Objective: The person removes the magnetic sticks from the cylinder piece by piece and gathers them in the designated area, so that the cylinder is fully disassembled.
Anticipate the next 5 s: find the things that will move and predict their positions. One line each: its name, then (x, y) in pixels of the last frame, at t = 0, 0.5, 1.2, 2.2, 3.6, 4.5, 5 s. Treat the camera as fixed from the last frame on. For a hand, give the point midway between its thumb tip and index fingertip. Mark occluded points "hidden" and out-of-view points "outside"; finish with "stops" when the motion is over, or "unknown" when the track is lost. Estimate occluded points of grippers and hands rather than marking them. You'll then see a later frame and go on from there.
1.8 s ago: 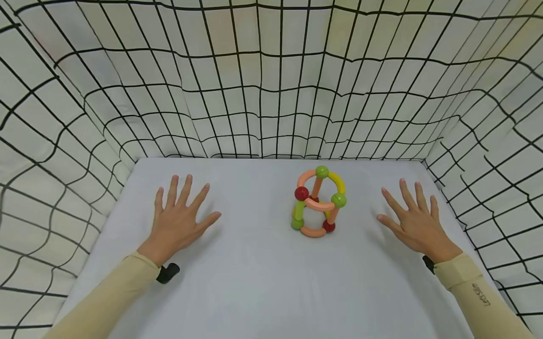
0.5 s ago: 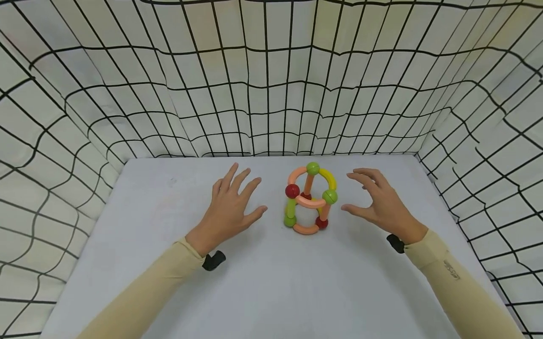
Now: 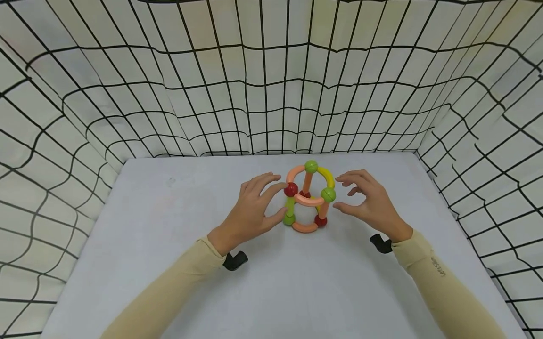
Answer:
left hand: (276, 198) (295, 200) (308, 203) (310, 204) (306, 206) (300, 215) (299, 217)

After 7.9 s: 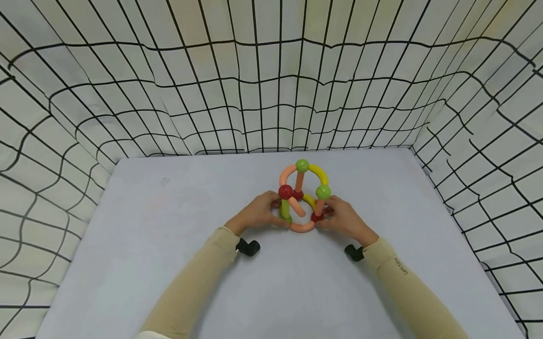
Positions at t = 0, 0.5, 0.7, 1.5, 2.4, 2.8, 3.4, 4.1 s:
curved peach magnetic stick: (296, 206) (297, 208) (297, 209) (301, 211) (303, 211) stops

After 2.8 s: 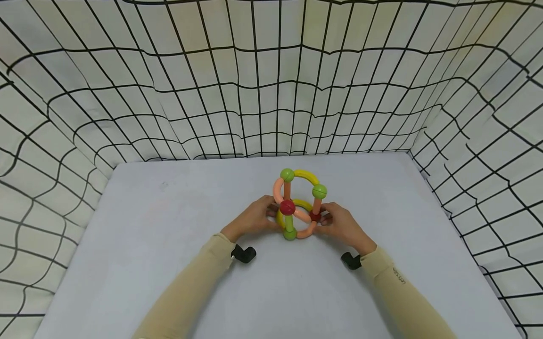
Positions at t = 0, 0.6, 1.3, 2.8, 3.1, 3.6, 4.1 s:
left hand: (273, 217) (273, 216) (271, 220) (275, 211) (283, 214) stops

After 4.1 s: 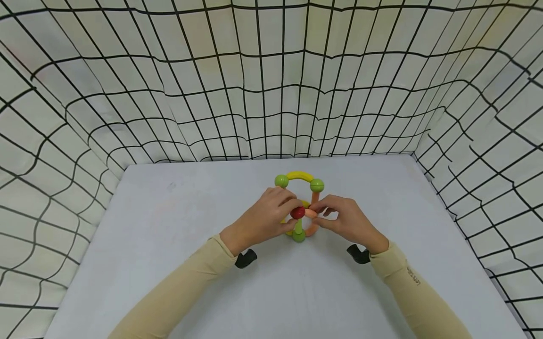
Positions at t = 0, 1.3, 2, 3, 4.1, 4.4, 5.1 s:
curved peach magnetic stick: (311, 213) (319, 207) (326, 206) (350, 196) (356, 198) stops
right hand: (300, 217) (308, 210) (313, 209) (336, 195) (345, 194) stops

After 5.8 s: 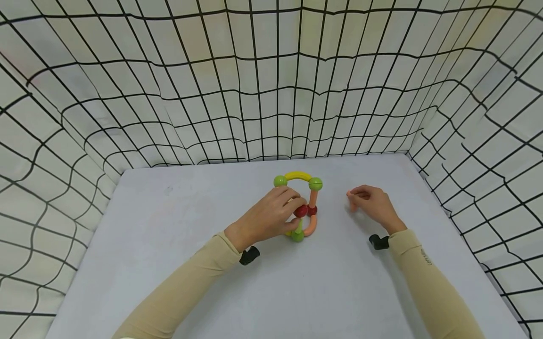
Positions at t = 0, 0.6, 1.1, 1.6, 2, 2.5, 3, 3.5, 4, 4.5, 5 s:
left hand: (290, 210) (289, 209) (277, 204) (260, 201) (264, 207) (275, 210) (278, 216) (278, 219) (277, 224) (277, 228) (271, 221)
right hand: (337, 194) (334, 197) (326, 201) (316, 206) (305, 212) (298, 216) (297, 216) (297, 216) (299, 218) (304, 216) (307, 214)

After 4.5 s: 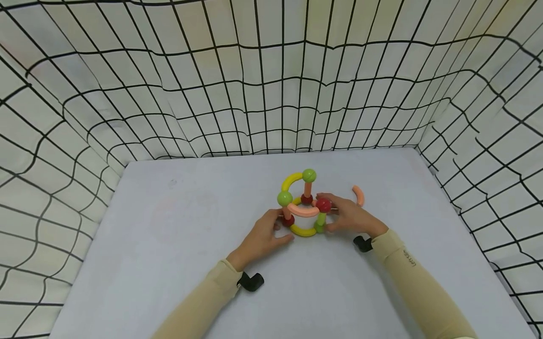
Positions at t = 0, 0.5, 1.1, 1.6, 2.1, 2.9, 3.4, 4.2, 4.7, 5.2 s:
left hand: (281, 223) (275, 216) (266, 214) (288, 217) (296, 209) stops
right hand: (308, 211) (311, 210) (318, 201) (313, 203) (309, 206) stops

